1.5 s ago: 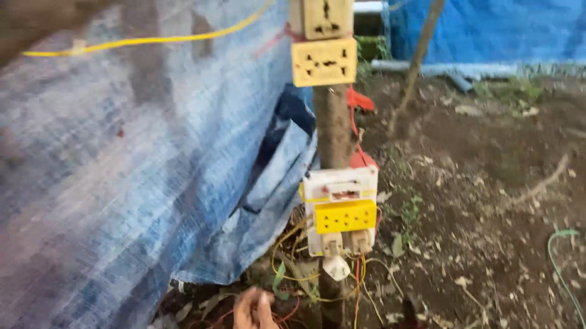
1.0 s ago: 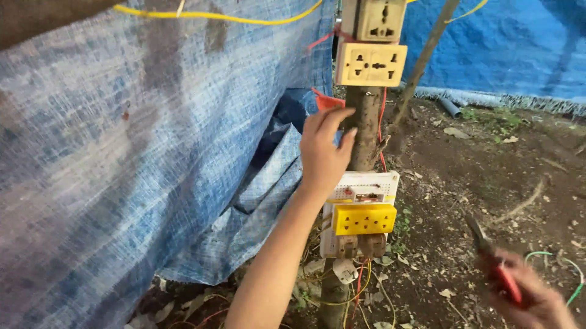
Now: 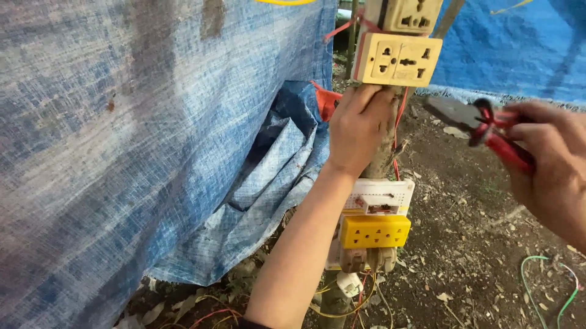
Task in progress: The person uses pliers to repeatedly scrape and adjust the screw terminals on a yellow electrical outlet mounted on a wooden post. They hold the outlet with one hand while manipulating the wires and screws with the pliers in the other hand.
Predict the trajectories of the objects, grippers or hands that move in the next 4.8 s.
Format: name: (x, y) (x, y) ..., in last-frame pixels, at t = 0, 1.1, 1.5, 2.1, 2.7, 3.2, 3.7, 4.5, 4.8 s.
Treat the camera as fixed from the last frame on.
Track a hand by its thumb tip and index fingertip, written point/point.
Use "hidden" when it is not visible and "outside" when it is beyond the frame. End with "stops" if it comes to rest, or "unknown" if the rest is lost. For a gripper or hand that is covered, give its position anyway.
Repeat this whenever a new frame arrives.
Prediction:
red-handled pliers: (483, 125) (496, 39) (493, 30) (478, 30) (476, 30) (500, 26) (500, 35) (458, 124) (466, 137)
left hand: (387, 103)/(394, 91) (400, 107)/(401, 79) (389, 107)/(396, 78) (384, 101)/(404, 79) (384, 92)/(399, 77) (380, 99)/(398, 75) (391, 97)/(396, 80) (399, 100)/(400, 93) (394, 102)/(399, 92)
right hand: (496, 132)/(515, 131) (418, 72)/(492, 37) (413, 73)/(494, 20) (417, 79)/(482, 26) (419, 80)/(476, 27) (436, 71)/(477, 35) (456, 68)/(493, 38) (483, 132)/(471, 105) (468, 120)/(471, 111)

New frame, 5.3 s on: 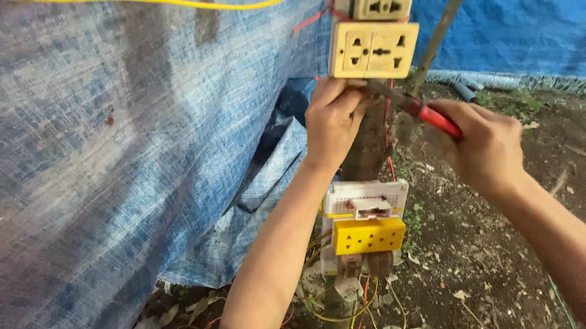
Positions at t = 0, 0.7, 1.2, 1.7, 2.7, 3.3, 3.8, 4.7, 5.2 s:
red-handled pliers: (417, 108) (424, 119) (399, 104) (454, 135) (413, 114) (413, 105) (407, 101) (409, 96) (410, 103)
left hand: (369, 101)/(363, 102) (367, 101)/(370, 95) (359, 105)/(363, 97) (368, 103)/(369, 97) (353, 103)/(363, 93) (360, 99)/(362, 95) stops
right hand: (438, 119)/(434, 101) (428, 120)/(432, 102) (429, 110)/(421, 92) (421, 130)/(442, 99) (427, 108)/(423, 90) (435, 102)/(425, 91) (428, 102)/(420, 90) (427, 102)/(420, 86) (434, 101)/(426, 93)

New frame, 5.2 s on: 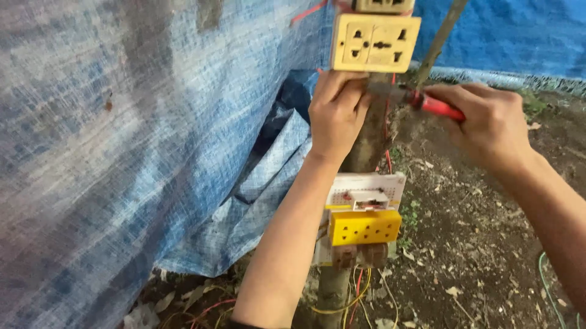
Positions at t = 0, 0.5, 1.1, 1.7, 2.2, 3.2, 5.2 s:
red-handled pliers: (415, 99) (429, 111) (430, 110) (458, 123) (419, 105) (405, 93) hidden
left hand: (370, 91)/(364, 87) (371, 92)/(370, 86) (368, 93)/(369, 89) (371, 90)/(370, 85) (369, 88)/(370, 85) (368, 89)/(364, 89) (342, 136)/(337, 113)
right hand: (439, 97)/(431, 89) (429, 105)/(431, 87) (433, 94)/(429, 87) (431, 112)/(443, 94) (431, 92)/(428, 84) (434, 101)/(428, 81) unknown

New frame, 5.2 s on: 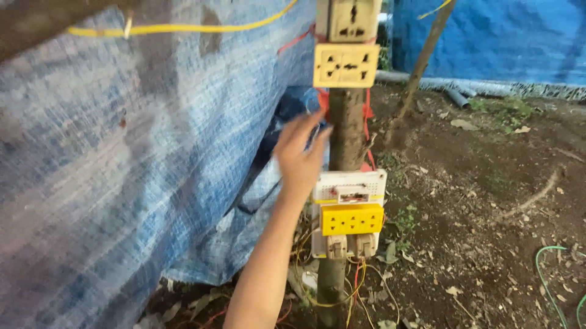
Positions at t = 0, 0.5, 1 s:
left hand: (323, 136)/(316, 116) (319, 318)/(315, 305) outside

